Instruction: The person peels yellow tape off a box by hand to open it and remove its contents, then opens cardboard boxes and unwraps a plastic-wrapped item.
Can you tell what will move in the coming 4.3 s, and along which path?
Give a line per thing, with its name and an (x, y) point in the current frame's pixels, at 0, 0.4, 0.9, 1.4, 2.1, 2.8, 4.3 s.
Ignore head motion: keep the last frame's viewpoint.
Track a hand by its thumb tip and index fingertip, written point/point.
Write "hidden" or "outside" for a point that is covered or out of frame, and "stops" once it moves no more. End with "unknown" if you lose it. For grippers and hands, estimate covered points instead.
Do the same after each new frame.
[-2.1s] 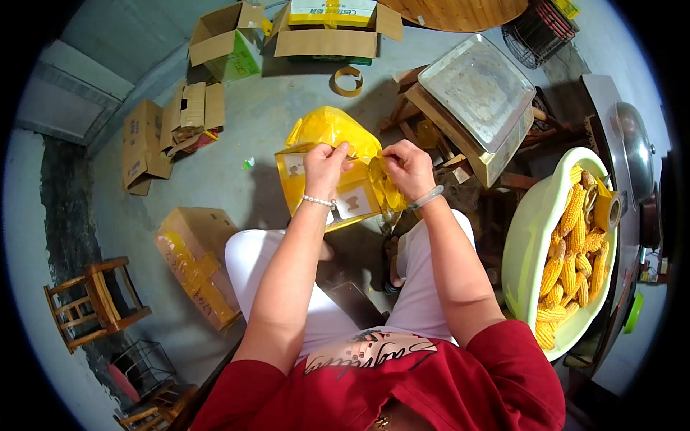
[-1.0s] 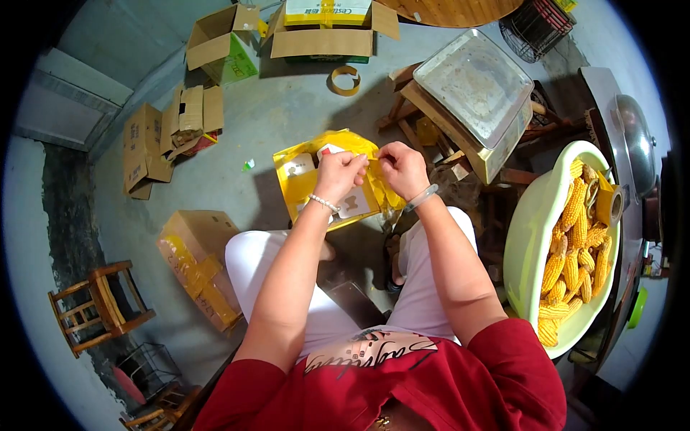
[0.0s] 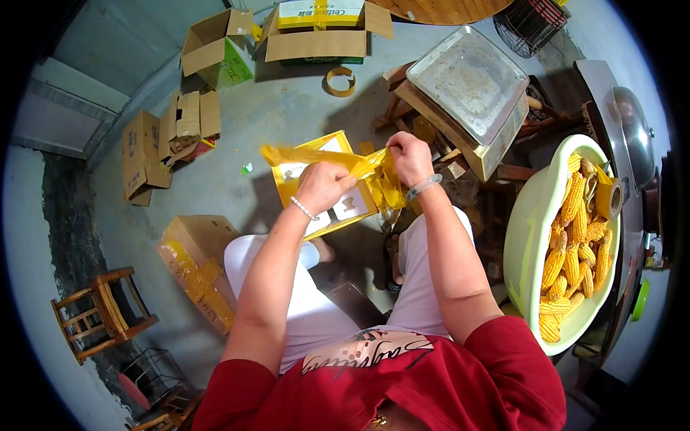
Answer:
wide yellow tape strip: (323, 157) (355, 188) (324, 197) (258, 218) (323, 198) (327, 185) (349, 193)
left hand: (352, 181)/(341, 189) (301, 232)/(295, 236) (255, 248)/(243, 251) (225, 251)/(222, 252) (308, 213)/(316, 216) (319, 205)/(323, 213) (331, 217)/(331, 216)
right hand: (395, 149)/(391, 145) (417, 145)/(414, 142) (425, 150)/(422, 147) (438, 157)/(437, 154) (378, 190)/(387, 187) (383, 187)/(381, 182) (379, 157)/(378, 157)

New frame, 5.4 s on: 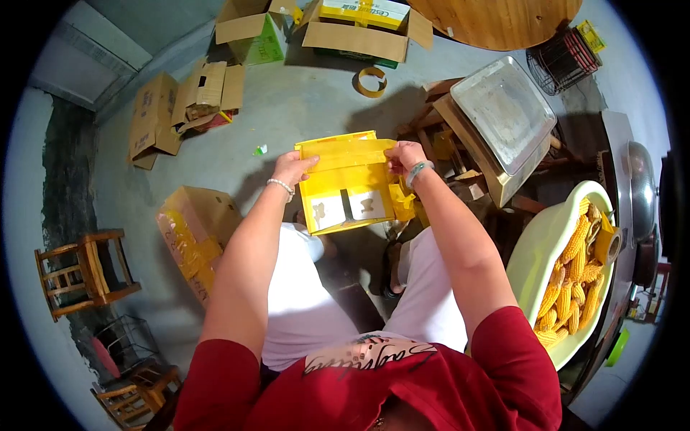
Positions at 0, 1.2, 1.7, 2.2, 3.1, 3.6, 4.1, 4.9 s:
wide yellow tape strip: (347, 154) (337, 153) (338, 153) (329, 152) (334, 154) (335, 151) (338, 144) (347, 169)
left hand: (317, 158)/(315, 158) (310, 162)/(295, 163) (311, 163)/(292, 167) (313, 164)/(295, 169) (314, 160)/(301, 171) (317, 169)/(318, 152) (313, 153)/(312, 146) (348, 200)/(350, 205)
right hand: (386, 151)/(392, 151) (374, 148)/(377, 149) (376, 150)/(380, 150) (338, 158)/(334, 134) (357, 163)/(358, 145) (358, 164)/(357, 145) (369, 143)/(364, 137) (347, 138)/(346, 134)

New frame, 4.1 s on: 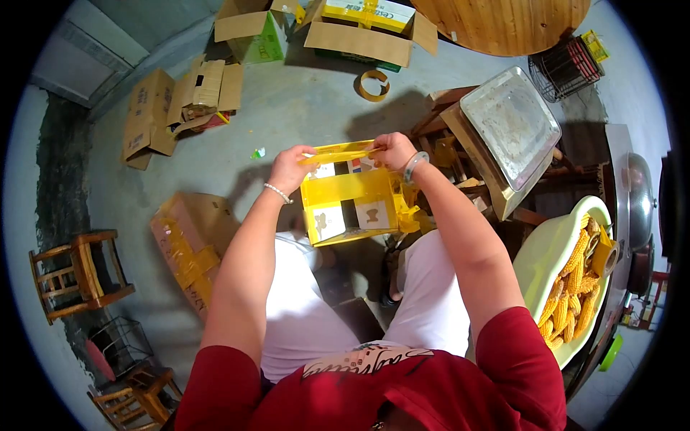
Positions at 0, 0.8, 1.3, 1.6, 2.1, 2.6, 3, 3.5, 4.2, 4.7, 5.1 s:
wide yellow tape strip: (343, 154) (348, 179) (342, 174) (344, 173) (343, 170) (343, 172) (345, 171) (349, 175) (364, 173) (365, 186) (365, 186)
left hand: (316, 163)/(315, 155) (351, 211)/(353, 216) (355, 212)/(355, 215) (355, 211)/(356, 216) (355, 210)/(357, 215) (354, 214)/(356, 217) (352, 212)/(354, 217) (351, 212)/(350, 220) (346, 179)/(343, 164) (343, 234)/(340, 233) (345, 233)/(338, 229)
right hand: (375, 154)/(370, 147) (351, 147)/(350, 143) (341, 143)/(341, 140) (340, 140)/(339, 140) (339, 140)/(339, 138) (339, 142)/(339, 139) (349, 130)/(348, 128) (368, 167)/(365, 163) (370, 206)/(365, 200) (385, 222)/(383, 219) (374, 233)/(368, 227)

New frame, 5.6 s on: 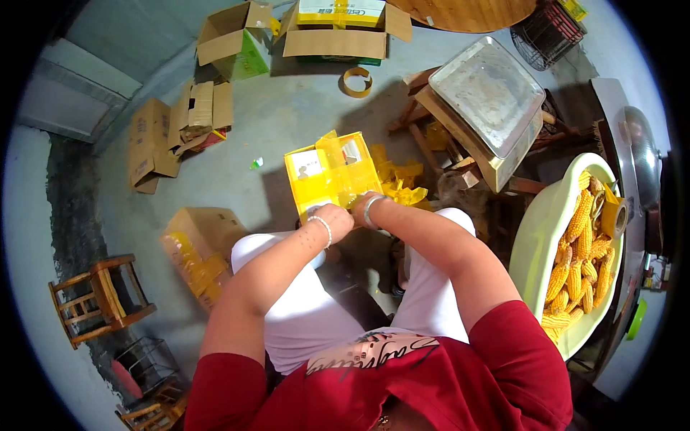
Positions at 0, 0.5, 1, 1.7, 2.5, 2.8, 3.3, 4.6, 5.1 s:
left hand: (342, 225)/(340, 225) (344, 228)/(342, 229) (342, 223)/(343, 219) (344, 220)/(352, 205) (350, 222)/(348, 223) (306, 197)/(303, 191) (335, 151)/(332, 135) (372, 240)/(376, 226) (368, 254)/(371, 241)
right hand: (360, 222)/(359, 218) (354, 224)/(357, 219) (357, 221)/(359, 219) (361, 222)/(362, 216) (375, 192)/(376, 188) (398, 174)/(397, 174) (406, 185)/(403, 186) (437, 195)/(433, 193) (513, 203)/(506, 198)

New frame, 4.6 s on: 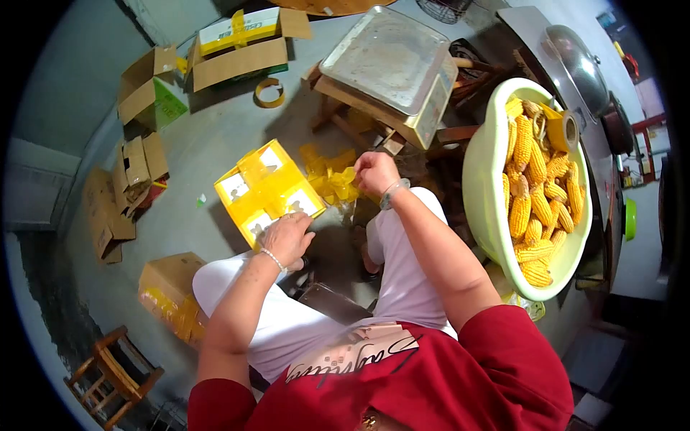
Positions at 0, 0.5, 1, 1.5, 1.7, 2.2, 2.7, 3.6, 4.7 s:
crumpled yellow tape strip: hidden hidden hidden hidden hidden (318, 175) (346, 190) (330, 193) (330, 181)
left hand: (310, 236)/(310, 222) (314, 251)/(314, 238) (323, 255)/(325, 242) (334, 191)/(337, 181) (339, 183)/(338, 178) (334, 236)/(332, 228) (330, 235)/(329, 226) (294, 205)/(296, 192) (254, 207)/(254, 199)
right hand: (360, 173)/(356, 172) (429, 152)/(420, 150) (562, 132)/(570, 121) (554, 118)/(557, 109) (475, 126)/(463, 113) (326, 190)/(325, 184) (359, 184)/(360, 183) (352, 177)/(344, 172) (377, 157)/(367, 157)

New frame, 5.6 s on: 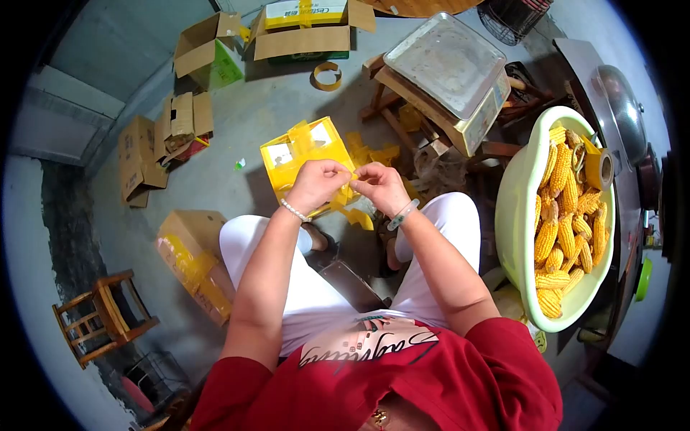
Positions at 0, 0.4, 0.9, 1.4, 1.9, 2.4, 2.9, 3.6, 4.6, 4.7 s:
crumpled yellow tape strip: (350, 203) (370, 210) (358, 212) (372, 208) (375, 201) (374, 196) (377, 191) (370, 205) (359, 217) (354, 211)
left hand: (346, 177)/(347, 177) (334, 172)/(326, 159) (347, 184)/(341, 179) (321, 187)/(322, 176) (351, 199)/(341, 185) (337, 190)/(335, 184) (314, 183)/(312, 178) (345, 189)/(340, 179) (334, 182)/(333, 182) (322, 176)/(321, 178)
right hand: (352, 183)/(354, 180) (370, 171)/(368, 177) (356, 187)/(365, 150) (364, 200)/(358, 187) (369, 176)/(366, 184) (367, 176)/(365, 180) (377, 170)/(374, 174) (361, 183)/(355, 182) (346, 189)/(344, 187) (348, 186)/(346, 185)

